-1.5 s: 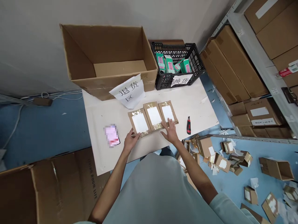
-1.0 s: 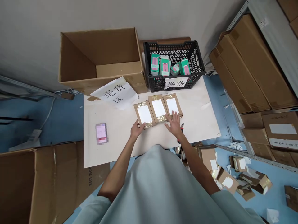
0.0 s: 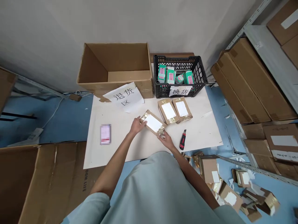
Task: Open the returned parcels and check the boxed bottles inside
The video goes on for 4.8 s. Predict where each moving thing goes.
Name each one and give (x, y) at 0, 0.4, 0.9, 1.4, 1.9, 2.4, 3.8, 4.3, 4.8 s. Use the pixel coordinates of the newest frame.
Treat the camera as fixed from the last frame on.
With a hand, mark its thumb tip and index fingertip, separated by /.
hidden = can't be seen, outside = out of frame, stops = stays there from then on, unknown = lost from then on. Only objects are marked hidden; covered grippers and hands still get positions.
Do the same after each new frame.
small taped cardboard parcel: (153, 123) (138, 136) (136, 139) (137, 137) (140, 138) (138, 139) (144, 134) (129, 134) (131, 135)
left hand: (146, 122)/(140, 116) (129, 149)/(126, 140) (126, 151)/(124, 142) (125, 145)/(123, 138) (128, 152)/(128, 147) (125, 144)/(125, 143) (137, 148)/(136, 138) (116, 144)/(118, 139) (116, 140)/(118, 140)
right hand: (157, 136)/(161, 128) (147, 142)/(150, 133) (144, 146)/(147, 138) (147, 140)/(150, 136) (151, 147)/(151, 144) (150, 135)/(151, 134) (160, 135)/(160, 136) (131, 141)/(131, 138) (135, 136)/(137, 137)

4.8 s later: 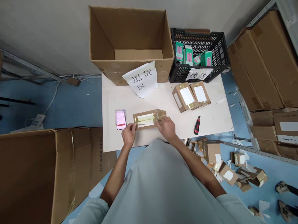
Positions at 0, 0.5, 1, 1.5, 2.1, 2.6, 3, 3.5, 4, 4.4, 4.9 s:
small taped cardboard parcel: (149, 119) (158, 126) (157, 122) (155, 113) (152, 123) (150, 121) (150, 121) (150, 121) (153, 122) (154, 123) (154, 124)
small taped cardboard parcel: (184, 97) (184, 97) (184, 97) (184, 97) (184, 97) (184, 95) (190, 96) (194, 92) stops
small taped cardboard parcel: (200, 94) (200, 94) (200, 94) (200, 94) (200, 94) (198, 93) (206, 94) (209, 90) stops
red and black utility knife: (197, 126) (197, 126) (197, 126) (197, 126) (197, 126) (197, 126) (197, 126) (197, 125) (179, 121) (170, 121) (152, 124)
left hand: (136, 124)/(136, 124) (147, 137)/(146, 137) (145, 129)/(146, 128) (142, 112)/(142, 114) (140, 126)/(139, 126) (182, 103)/(174, 99) (188, 102)/(182, 97) (180, 111)/(177, 108) (142, 124)/(139, 119) (141, 126)/(142, 123) (141, 127)/(143, 123)
right hand: (156, 120)/(157, 121) (173, 130)/(172, 132) (171, 122)/(170, 124) (168, 107)/(168, 110) (167, 121)/(167, 123) (202, 100)/(205, 99) (207, 102)/(207, 102) (196, 118)/(202, 116) (178, 122)/(177, 120) (170, 124)/(170, 120) (152, 126)/(151, 124)

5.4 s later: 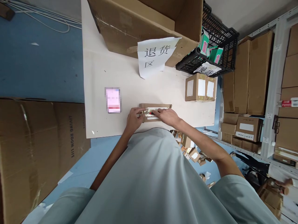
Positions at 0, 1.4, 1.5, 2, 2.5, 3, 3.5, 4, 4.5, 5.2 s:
red and black utility knife: (154, 113) (178, 112) (178, 112) (184, 112) (179, 115) (174, 111) (177, 117) (178, 117) (178, 116) (181, 115)
left hand: (143, 115)/(145, 109) (145, 113)/(145, 108) (145, 113)/(145, 108) (147, 114)/(145, 110) (172, 110)/(172, 108) (170, 111)/(172, 109) (173, 116)/(173, 111) (170, 118)/(171, 112) (170, 117)/(171, 112) (170, 118)/(172, 107)
right hand: (158, 115)/(153, 113) (184, 113)/(178, 112) (184, 113)/(178, 112) (185, 113)/(180, 110) (180, 118)/(178, 110) (177, 120)/(175, 111) (180, 122)/(178, 115) (180, 122)/(178, 114) (181, 120)/(176, 114) (182, 117)/(179, 112)

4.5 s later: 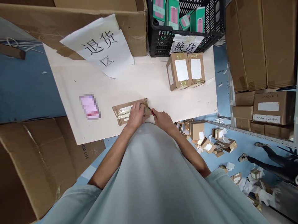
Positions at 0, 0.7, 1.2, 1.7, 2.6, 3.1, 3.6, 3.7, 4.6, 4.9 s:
small taped cardboard parcel: (131, 111) (132, 111) (132, 112) (139, 109) (139, 109) (136, 108) (138, 107) stops
red and black utility knife: (153, 113) (160, 109) (160, 107) (160, 103) (159, 104) (160, 105) (160, 104) (161, 106) (154, 105) (157, 112)
left hand: (147, 115)/(147, 108) (147, 116)/(145, 104) (120, 115)/(114, 109) (126, 116)/(125, 109) (126, 111)/(125, 104) (140, 112)/(143, 106) (146, 112)/(146, 105) (148, 109)/(148, 103) (149, 109)/(153, 105) (149, 108)/(153, 104)
right hand: (156, 116)/(152, 109) (161, 112)/(159, 107) (159, 107)/(157, 108) (159, 105)/(158, 104) (157, 107)/(156, 103) (158, 106)/(157, 105) (159, 107)/(158, 101) (159, 109)/(159, 101) (157, 115)/(156, 103) (158, 118)/(156, 106)

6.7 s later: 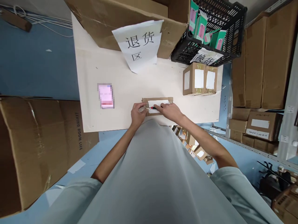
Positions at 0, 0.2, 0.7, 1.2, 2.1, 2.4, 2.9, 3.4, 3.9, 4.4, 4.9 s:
red and black utility knife: (155, 108) (154, 107) (165, 106) (178, 105) (176, 106) (172, 105) (173, 103) (166, 110) (153, 115) (148, 114) hidden
left hand: (146, 109)/(146, 104) (146, 109)/(146, 104) (146, 109)/(147, 104) (147, 108)/(146, 103) (157, 110)/(157, 102) (145, 110)/(145, 102) (146, 112)/(145, 103) (153, 101)/(151, 98) (153, 102)/(150, 99) stops
right hand: (162, 110)/(155, 106) (163, 108)/(156, 106) (174, 106)/(169, 106) (183, 105)/(178, 104) (176, 109)/(172, 107) (171, 107)/(168, 104) (173, 105)/(170, 102) (166, 114)/(166, 105) (153, 117)/(153, 107) (151, 120)/(150, 108) unknown

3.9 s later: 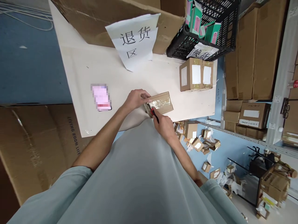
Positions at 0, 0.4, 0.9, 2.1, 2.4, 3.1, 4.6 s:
red and black utility knife: (154, 114) (150, 113) hidden (177, 102) (176, 100) (178, 111) (177, 98)
left hand: (153, 101)/(150, 98) (152, 100)/(149, 98) (152, 101)/(150, 99) (172, 101)/(171, 99) (172, 102)/(172, 99) (170, 101)/(171, 99) (142, 107)/(141, 98)

